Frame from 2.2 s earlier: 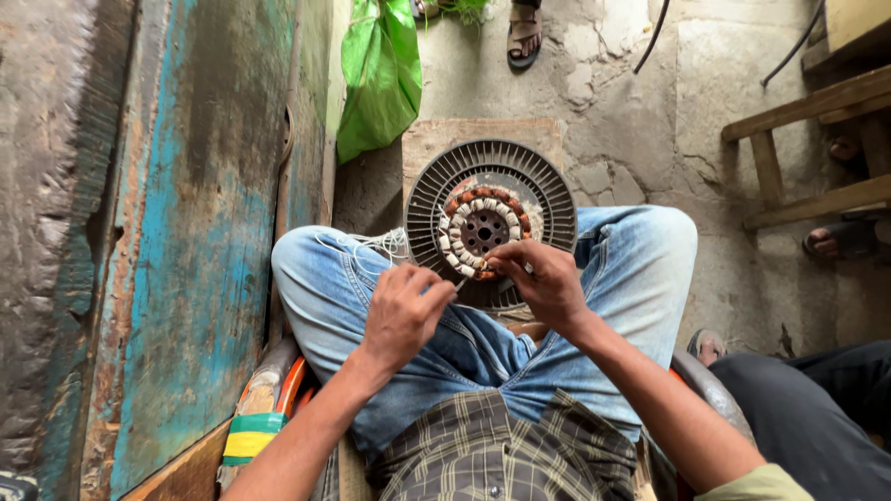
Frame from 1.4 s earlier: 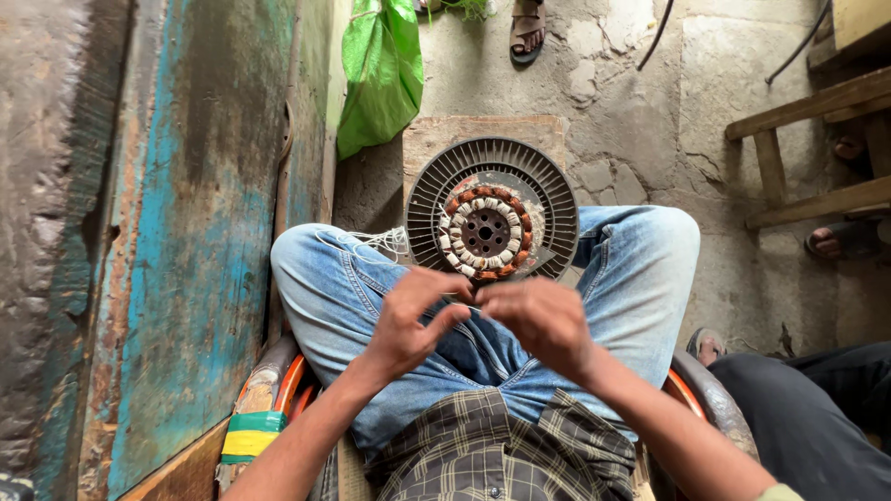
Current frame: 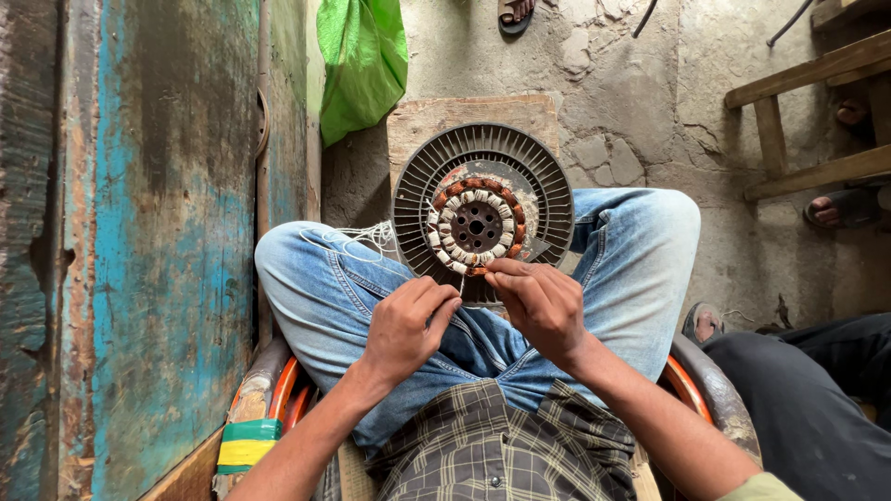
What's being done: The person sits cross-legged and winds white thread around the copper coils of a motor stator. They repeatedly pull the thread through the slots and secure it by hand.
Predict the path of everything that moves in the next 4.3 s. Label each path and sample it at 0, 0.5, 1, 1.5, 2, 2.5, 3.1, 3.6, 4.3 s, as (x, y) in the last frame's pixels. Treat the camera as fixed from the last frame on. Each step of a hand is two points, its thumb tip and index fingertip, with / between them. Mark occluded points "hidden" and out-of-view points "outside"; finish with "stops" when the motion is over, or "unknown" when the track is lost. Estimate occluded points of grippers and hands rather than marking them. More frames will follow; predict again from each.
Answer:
left hand: (458, 303)/(454, 297) (453, 296)/(446, 294) (441, 281)/(437, 273) (427, 274)/(423, 264) (453, 294)/(445, 265) (462, 308)/(464, 294) (453, 290)/(442, 269) (445, 289)/(443, 280) (446, 290)/(446, 282)
right hand: (487, 276)/(500, 276) (487, 275)/(499, 275) (477, 255)/(484, 250) (480, 247)/(486, 242) (489, 272)/(493, 268) (479, 320)/(489, 313) (489, 288)/(504, 289) (483, 280)/(499, 283) (494, 277)/(503, 284)

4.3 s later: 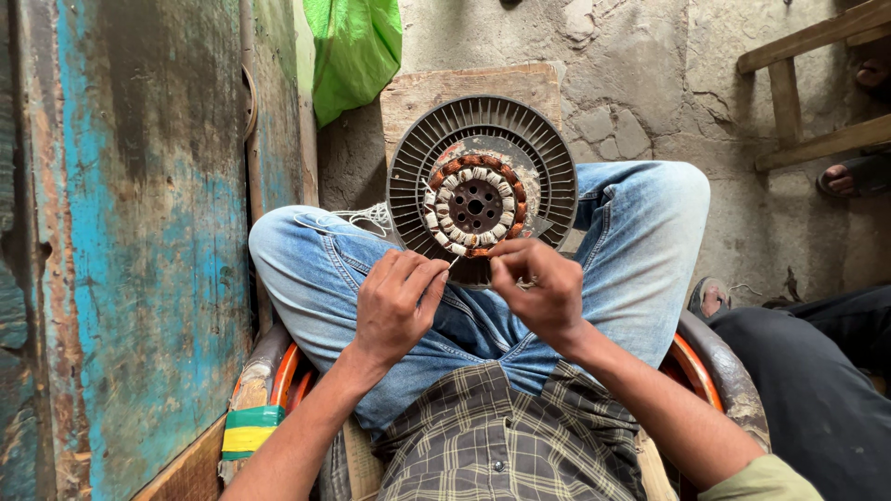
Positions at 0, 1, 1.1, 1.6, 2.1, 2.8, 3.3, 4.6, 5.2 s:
white thread: (370, 220) (371, 222) (374, 222) (372, 220) (484, 301) (459, 300) (446, 297) (539, 261) (487, 268)
left hand: (445, 274)/(444, 267) (439, 278)/(460, 265) (447, 281)/(461, 264) (469, 286)/(468, 277) (489, 319)/(485, 305) (468, 341)/(468, 343) (450, 325)/(478, 314) (465, 294)/(463, 283) (461, 294)/(459, 283)
right hand: (494, 259)/(504, 266) (477, 245)/(479, 236) (481, 247)/(481, 238) (475, 246)/(482, 236) (481, 370)/(469, 357) (473, 306)/(468, 291) (462, 290)/(460, 279) (850, 162)/(865, 142) (501, 295)/(505, 286)

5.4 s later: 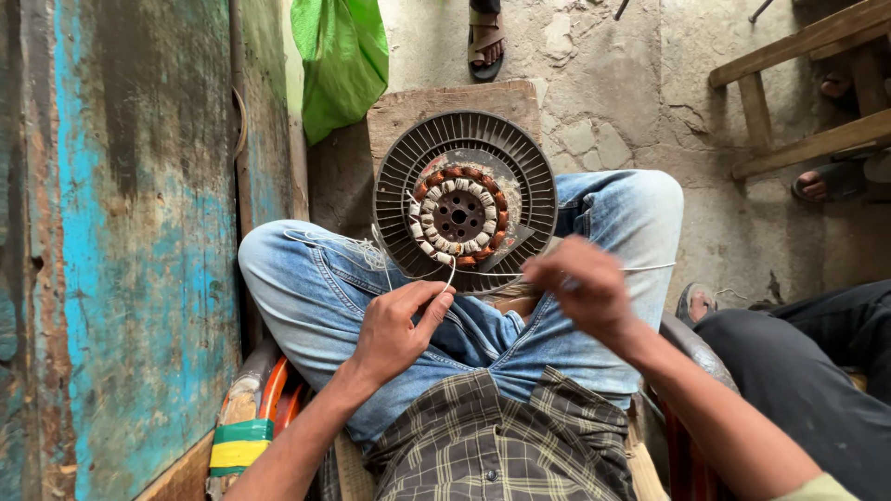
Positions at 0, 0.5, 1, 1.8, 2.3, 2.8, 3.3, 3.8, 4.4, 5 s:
white thread: (480, 274) (472, 274) (525, 258) (520, 253) (482, 267) (520, 242) (479, 276) (507, 255) (509, 256) (490, 268)
left hand: (450, 297)/(447, 287) (450, 296)/(449, 286) (457, 303)/(453, 294) (459, 312)/(455, 299) (455, 303)/(452, 294) stops
right hand: (518, 274)/(524, 270) (499, 284)/(506, 279) (707, 158)/(723, 155) unknown

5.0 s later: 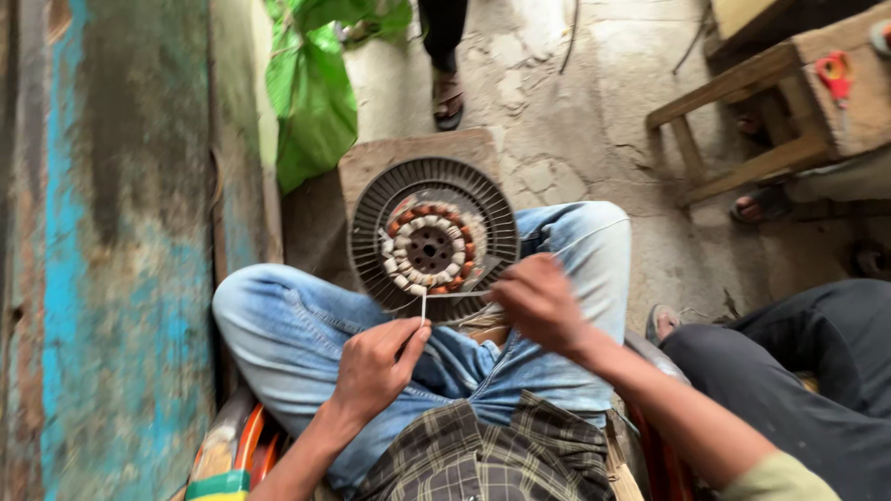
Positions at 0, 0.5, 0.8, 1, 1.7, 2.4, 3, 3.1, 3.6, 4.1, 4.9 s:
white thread: (457, 295) (491, 273) (446, 299) (449, 298) (465, 276) (494, 261) (503, 254) (505, 254) (436, 275) (458, 282) (437, 313)
left hand: (425, 329)/(421, 321) (422, 328)/(418, 320) (425, 329)/(422, 319) (427, 333)/(425, 325) (427, 322)/(431, 309) (411, 314)/(414, 295) (409, 314)/(411, 293) (409, 315)/(413, 291) (404, 304)/(423, 284) (395, 297)/(423, 282) (414, 296)/(422, 278)
right hand: (498, 294)/(501, 291) (648, 193)/(636, 187) (475, 303)/(476, 291) (480, 302)/(485, 296) (499, 273)/(494, 266) (428, 301)/(427, 293) (426, 283)/(434, 281) (427, 282)/(437, 279) (444, 282)/(452, 258) (500, 279)/(493, 271) (450, 331)/(456, 321)

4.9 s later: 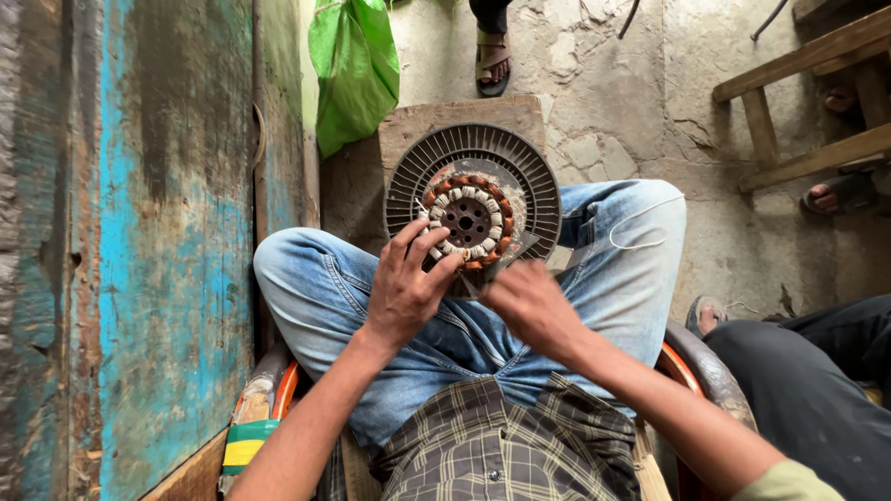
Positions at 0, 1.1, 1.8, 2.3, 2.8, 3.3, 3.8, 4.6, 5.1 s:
white thread: (471, 288) (459, 307) (512, 303) (462, 299) (515, 289) (468, 302) (473, 280) (433, 268) (423, 294)
left hand: (449, 269)/(458, 252) (456, 275)/(456, 252) (456, 271)/(456, 256) (500, 362)/(496, 331) (459, 334)/(455, 325) (413, 331)/(437, 331) (448, 353)/(448, 316) (377, 282)/(396, 280) (429, 318)/(447, 315)
right hand: (483, 308)/(489, 298) (468, 352)/(468, 350) (436, 362)/(445, 368) (534, 319)/(539, 316) (653, 200)/(654, 205) (523, 296)/(529, 291) (471, 330)/(470, 322) (540, 259)/(532, 256) (488, 317)/(488, 307)

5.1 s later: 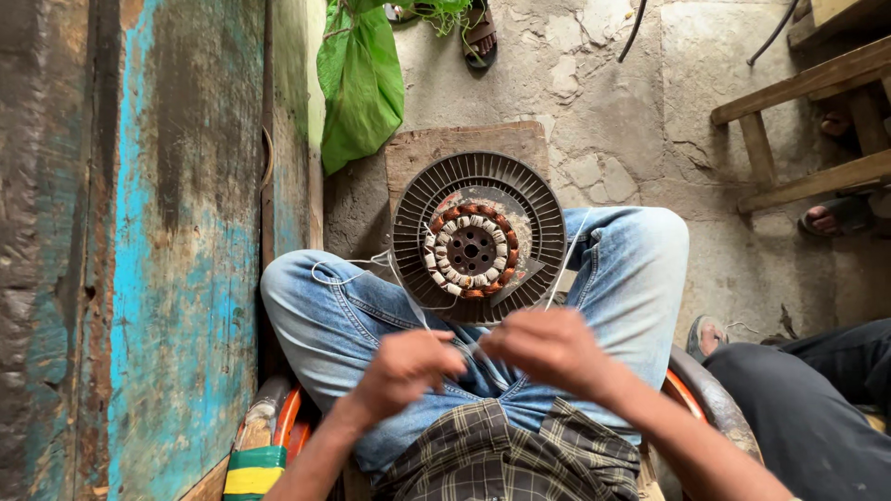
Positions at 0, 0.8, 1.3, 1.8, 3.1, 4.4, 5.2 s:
white thread: (432, 323) (434, 256) (440, 288) (389, 302) (432, 311) (390, 283) (373, 284)
left hand: (437, 348)/(456, 345) (300, 270)/(308, 266) (375, 306)/(389, 313) (457, 360)/(466, 357) (446, 357)/(449, 354) (469, 371)/(477, 363) (460, 317)/(462, 305)
right hand: (495, 347)/(496, 337) (563, 265)/(561, 260) (556, 272)/(545, 275) (495, 354)/(502, 344) (549, 280)/(545, 270) (492, 353)/(493, 339) (507, 334)/(521, 329)

